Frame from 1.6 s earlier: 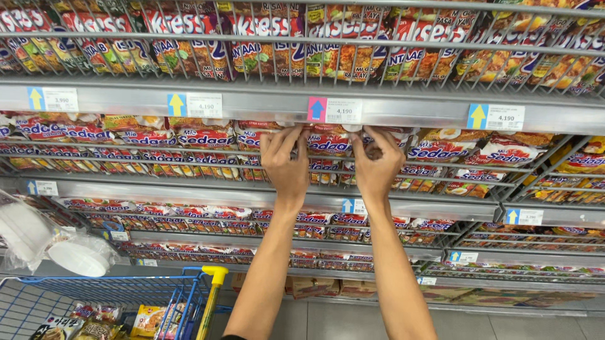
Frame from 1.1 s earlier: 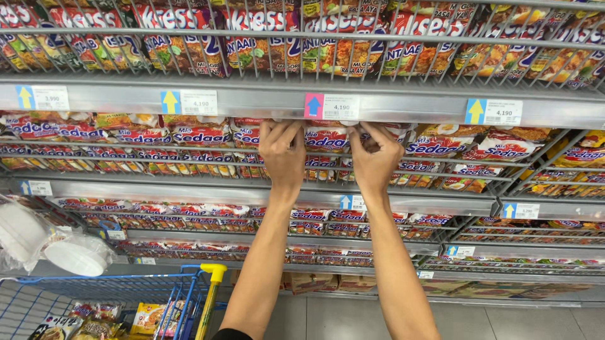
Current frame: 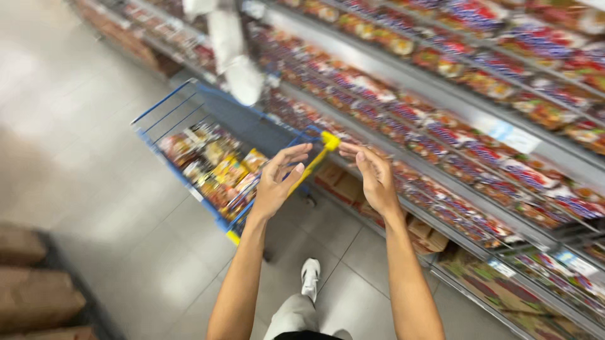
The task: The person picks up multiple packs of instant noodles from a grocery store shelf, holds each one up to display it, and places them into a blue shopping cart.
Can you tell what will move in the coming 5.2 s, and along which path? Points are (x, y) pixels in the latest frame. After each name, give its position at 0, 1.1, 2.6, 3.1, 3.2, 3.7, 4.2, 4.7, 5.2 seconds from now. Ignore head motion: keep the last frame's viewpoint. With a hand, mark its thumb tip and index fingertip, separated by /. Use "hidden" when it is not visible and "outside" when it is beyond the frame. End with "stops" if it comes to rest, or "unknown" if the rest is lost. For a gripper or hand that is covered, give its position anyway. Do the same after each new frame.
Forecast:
Sedaap noodle pack with egg and chicken picture: hidden hidden (222, 120) hidden hidden hidden (226, 124) (199, 101) (182, 91)
left hand: (305, 165)/(307, 146) (9, 149)/(26, 134) (218, 120)/(221, 125) (229, 138)/(229, 141) (229, 135)/(230, 138) (230, 127)/(234, 128) (227, 131)/(231, 128) (195, 98)/(200, 99) (176, 87)/(190, 89)
right hand: (357, 152)/(340, 144) (90, 111)/(87, 122) (231, 131)/(235, 137) (231, 133)/(234, 135) (231, 132)/(234, 133) (234, 129)/(238, 127) (226, 127)/(233, 124) (212, 113)/(215, 113) (192, 97)/(203, 101)

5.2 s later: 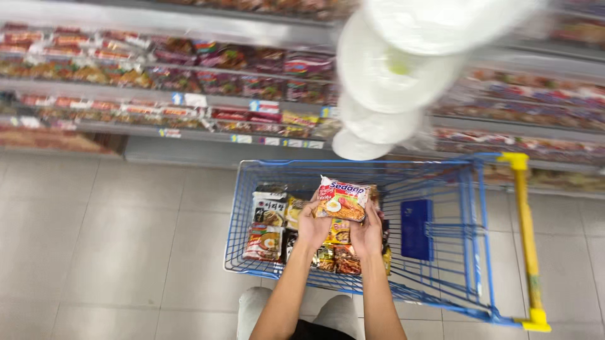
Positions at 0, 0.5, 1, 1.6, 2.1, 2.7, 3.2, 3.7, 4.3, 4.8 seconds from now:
Sedaap noodle pack with egg and chicken picture: (342, 199) (477, 266) outside outside outside outside outside outside outside outside
left hand: (323, 198)/(323, 184) (434, 255)/(441, 240) (547, 334)/(568, 325) outside outside outside outside outside outside outside
right hand: (365, 201)/(364, 192) (536, 316)/(516, 284) outside outside outside outside outside outside outside outside

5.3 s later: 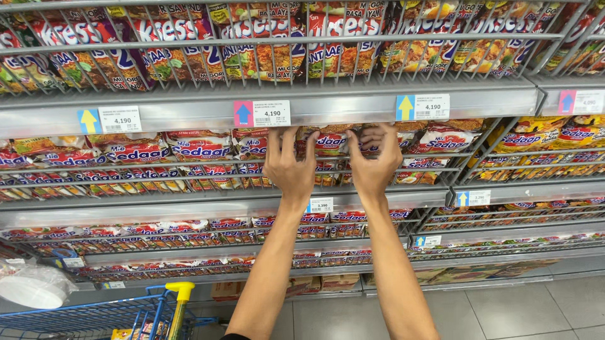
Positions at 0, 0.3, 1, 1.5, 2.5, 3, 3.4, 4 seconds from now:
left hand: (318, 127)/(301, 126) (317, 132)/(299, 128) (321, 165)/(309, 160) (337, 209)/(337, 203) outside outside outside outside
right hand: (354, 131)/(370, 119) (362, 137)/(399, 120) (382, 157)/(407, 146) (400, 196)/(403, 189) outside outside outside outside

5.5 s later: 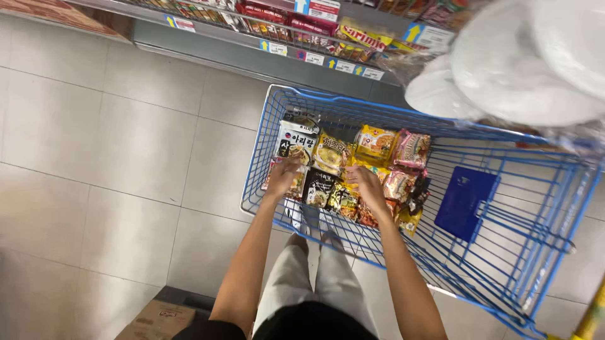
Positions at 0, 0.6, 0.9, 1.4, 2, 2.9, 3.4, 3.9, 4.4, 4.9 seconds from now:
white Arirang Korean noodle pack: (302, 121) (298, 119) (300, 123) (320, 171) stops
white Mie Sedaap goreng noodle pack: hidden hidden hidden (299, 123) (306, 130) (312, 139) (347, 196) (425, 283) outside (577, 336)
left hand: (297, 162)/(301, 159) (297, 127)/(284, 116) (295, 125)/(282, 115) (309, 163)/(302, 162) (297, 128)/(297, 127) (292, 135)/(294, 133) (314, 186)/(314, 193) (371, 266)/(386, 247) outside/(448, 338) outside/(534, 305)
right hand: (356, 163)/(345, 167) (308, 122)/(314, 123) (308, 126)/(312, 122) (332, 174)/(335, 163) (312, 124)/(314, 115) (326, 139)/(326, 137) (375, 199)/(374, 193) (474, 316)/(457, 283) outside outside/(600, 326)

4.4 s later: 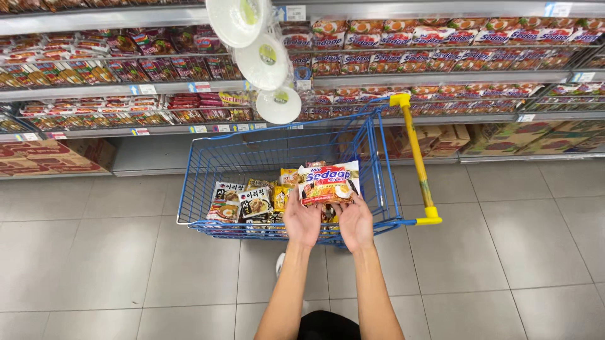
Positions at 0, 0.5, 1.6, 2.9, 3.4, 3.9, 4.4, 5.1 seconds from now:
white Mie Sedaap goreng noodle pack: (328, 183) (347, 137) (414, 94) (527, 139) (590, 138) outside outside outside
left hand: (290, 189)/(298, 180) (328, 145)/(320, 131) (408, 105)/(387, 90) (521, 146)/(498, 126) (584, 148)/(557, 125) outside outside outside
right hand: (355, 192)/(349, 181) (365, 153)/(367, 137) (429, 108)/(431, 94) (539, 154)/(534, 143) outside/(601, 143) outside outside outside

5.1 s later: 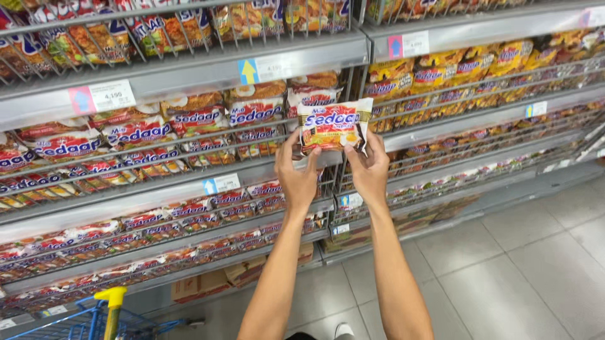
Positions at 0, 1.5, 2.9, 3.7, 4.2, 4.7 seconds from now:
white Mie Sedaap goreng noodle pack: (334, 126) (321, 95) (322, 94) hidden hidden hidden
left hand: (320, 148)/(297, 129) (307, 85)/(297, 80) (248, 179)/(258, 176) outside outside outside
right hand: (344, 149)/(357, 127) (331, 84)/(342, 70) (284, 155)/(271, 165) (99, 320)/outside outside outside

